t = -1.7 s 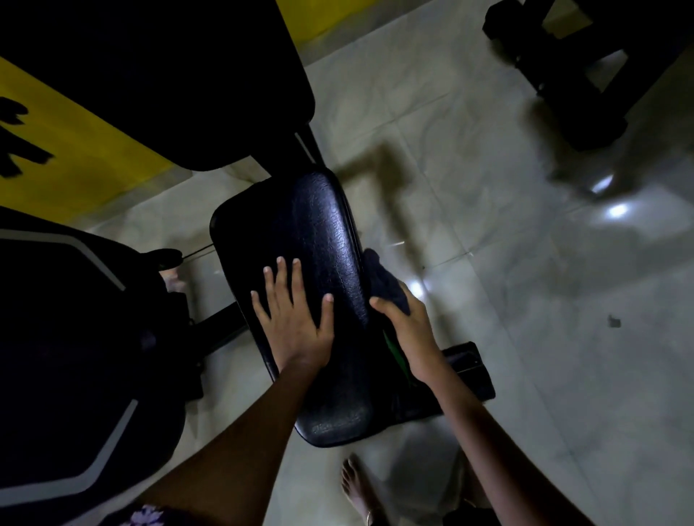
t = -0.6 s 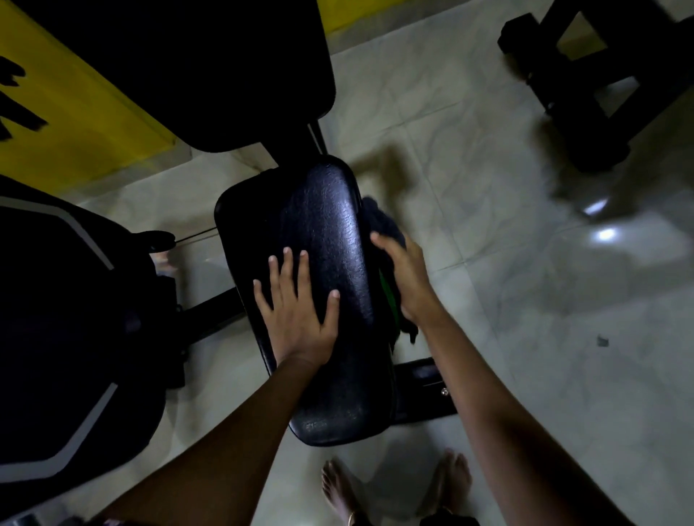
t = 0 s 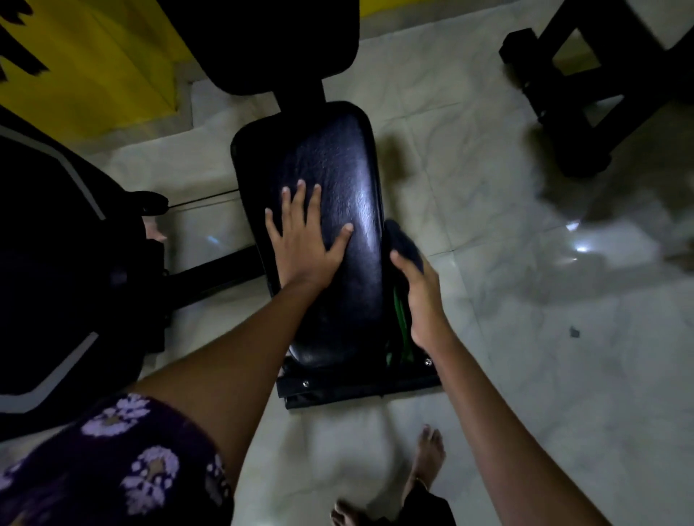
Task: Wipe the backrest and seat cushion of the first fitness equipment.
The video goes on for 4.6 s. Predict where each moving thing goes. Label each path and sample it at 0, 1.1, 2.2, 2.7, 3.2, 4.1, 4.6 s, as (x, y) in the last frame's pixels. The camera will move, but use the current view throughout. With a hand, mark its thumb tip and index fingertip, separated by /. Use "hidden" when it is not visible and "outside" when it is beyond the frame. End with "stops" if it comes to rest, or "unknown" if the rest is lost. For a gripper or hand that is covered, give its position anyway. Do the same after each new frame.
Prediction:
dark blue cleaning cloth: (403, 280) (386, 335) (386, 335) (348, 259) (332, 255) (264, 226) (265, 200)
left hand: (351, 224)/(314, 186) (311, 295)/(266, 254) (311, 287)/(263, 261) (286, 318)/(275, 310) (277, 336)/(279, 319) (282, 311)/(273, 306) (288, 274)/(278, 284)
right hand: (386, 256)/(386, 233) (342, 375)/(315, 370) (335, 382)/(308, 372) (320, 263)/(310, 227) (289, 295)/(273, 266) (260, 287)/(259, 271) (266, 262)/(253, 255)

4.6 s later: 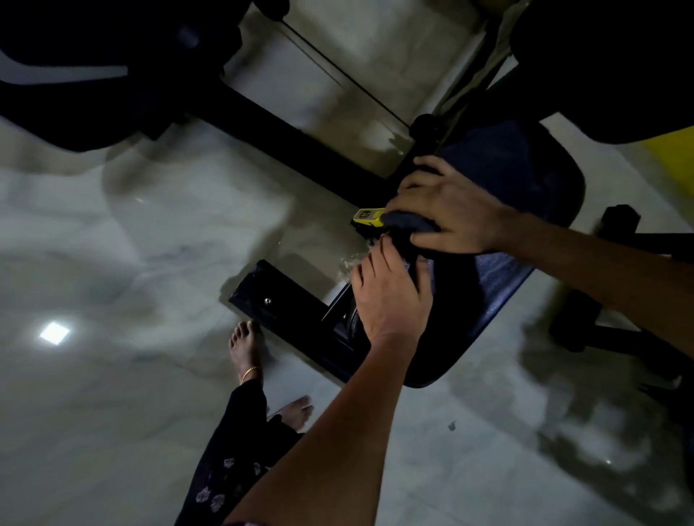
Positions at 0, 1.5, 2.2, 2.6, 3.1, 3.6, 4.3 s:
dark blue cleaning cloth: (475, 184) (547, 203) (495, 169) (460, 201) (498, 232) (499, 245) (540, 227)
left hand: (417, 255)/(386, 243) (417, 254)/(383, 242) (407, 298)/(352, 277) (391, 324)/(347, 294) (375, 288)/(362, 266) (406, 271)/(378, 244) (412, 266)/(379, 243)
right hand: (416, 230)/(397, 202) (524, 155)/(574, 146) (396, 214)/(409, 190) (381, 260)/(386, 228) (448, 287)/(426, 235) (428, 276)/(419, 219) (487, 207)/(528, 173)

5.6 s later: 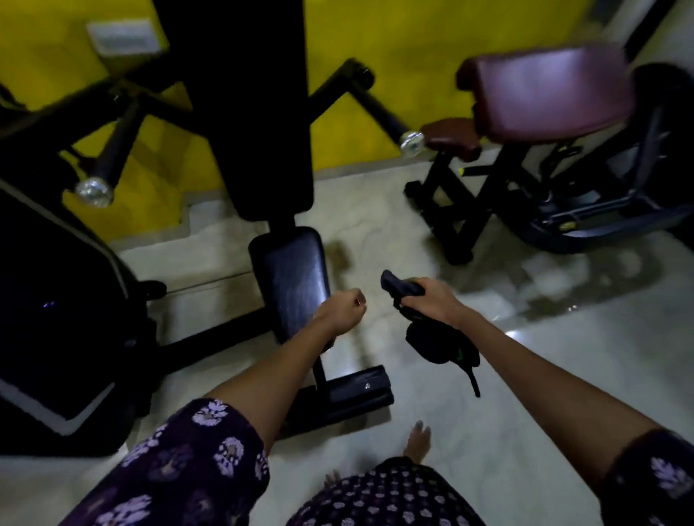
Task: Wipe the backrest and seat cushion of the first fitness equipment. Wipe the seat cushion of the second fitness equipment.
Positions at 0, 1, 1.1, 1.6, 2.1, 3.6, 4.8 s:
dark blue cleaning cloth: (432, 325) (632, 224) (620, 201) (584, 99) (560, 63) (545, 87) (574, 117)
left hand: (366, 302)/(365, 302) (551, 203)/(543, 203) (546, 184)/(538, 184) (528, 109)/(523, 109) (497, 66)/(487, 59) (494, 59)/(485, 53) (497, 56)/(485, 51)
right hand: (406, 301)/(404, 291) (603, 197)/(594, 181) (593, 184)/(585, 168) (575, 100)/(576, 81) (542, 57)/(546, 35) (520, 87)/(521, 71) (545, 115)/(545, 97)

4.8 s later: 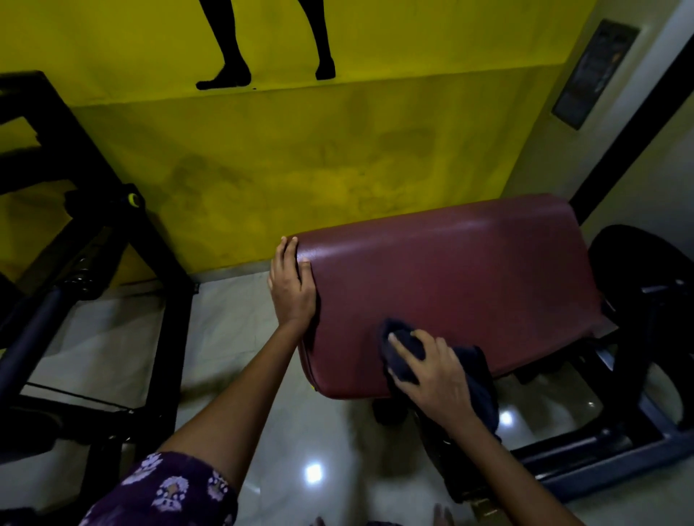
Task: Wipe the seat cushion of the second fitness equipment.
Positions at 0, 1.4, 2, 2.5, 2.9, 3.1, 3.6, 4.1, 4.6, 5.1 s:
dark blue cleaning cloth: (439, 374) (436, 266) (473, 294) (506, 336) (545, 331) (527, 324) (514, 262) (523, 260) (558, 292) (589, 302)
left hand: (303, 257)/(294, 238) (360, 260)/(344, 238) (360, 259)/(343, 237) (363, 254)/(341, 237) (416, 250)/(388, 229) (416, 250)/(389, 229) (414, 250)/(388, 230) (416, 249)/(389, 229) (418, 246)/(388, 229) (486, 245)/(459, 223)
right hand: (392, 360)/(396, 323) (399, 253)/(405, 226) (427, 284)/(432, 254) (457, 328)/(465, 294) (500, 317)/(507, 288) (481, 325)/(481, 291) (477, 248)/(480, 222) (477, 252)/(484, 224) (517, 277)/(526, 253) (560, 277)/(571, 261)

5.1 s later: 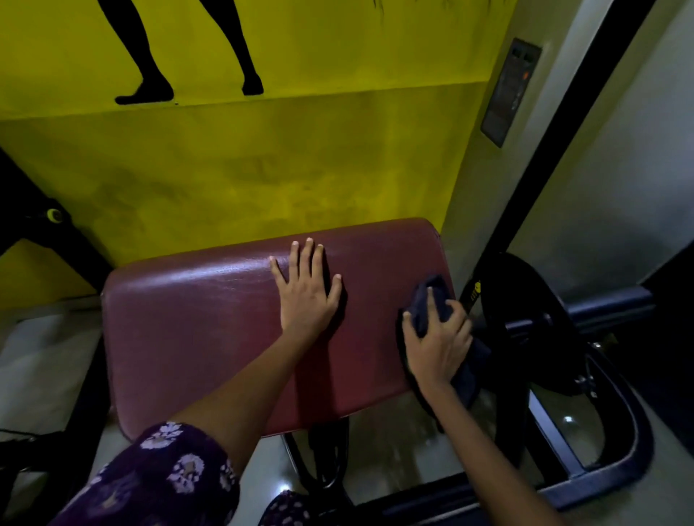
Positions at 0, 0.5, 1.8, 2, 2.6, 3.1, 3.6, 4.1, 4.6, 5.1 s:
dark blue cleaning cloth: (442, 338) (420, 281) (449, 341) (441, 281) (443, 320) (407, 342) (354, 314) (351, 291) (328, 288) (296, 286)
left hand: (336, 275)/(316, 251) (337, 276)/(316, 251) (337, 276)/(316, 251) (338, 276)/(317, 251) (333, 274)/(318, 251) (320, 285)/(313, 256) (259, 319)/(233, 287) (246, 318)/(231, 289) (184, 357)/(162, 332) (184, 358)/(162, 332)
right hand: (412, 311)/(432, 293) (384, 261)/(395, 236) (421, 315)/(436, 296) (413, 254)/(426, 242) (403, 310)/(410, 280) (362, 336)/(365, 303) (306, 310)/(313, 276) (297, 285)/(309, 253) (284, 308)/(268, 268) (262, 322)/(231, 289)

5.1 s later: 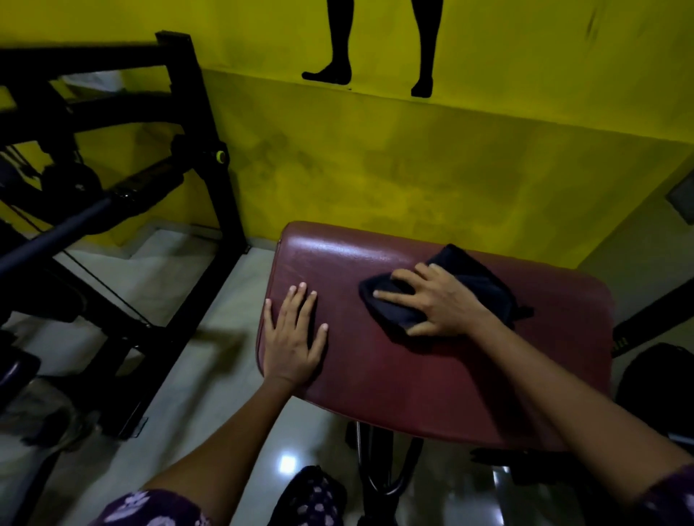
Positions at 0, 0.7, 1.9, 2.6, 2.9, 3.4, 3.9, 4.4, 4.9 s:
dark blue cleaning cloth: (442, 295) (389, 297) (591, 389) (617, 367) (617, 383) (602, 323) (608, 398) (600, 425) (548, 317)
left hand: (322, 321)/(311, 290) (318, 332)/(311, 299) (517, 297)/(507, 269) (547, 290)/(529, 263) (544, 292)/(527, 265) (549, 290)/(532, 262) (549, 290)/(532, 263) (549, 294)/(531, 268) (459, 290)/(447, 262)
right hand: (395, 315)/(379, 274) (350, 271)/(371, 243) (570, 353)/(585, 337) (613, 340)/(614, 332) (614, 350)/(611, 341) (600, 289)/(593, 289) (603, 357)/(603, 350) (591, 383)/(601, 374) (498, 288)/(511, 264)

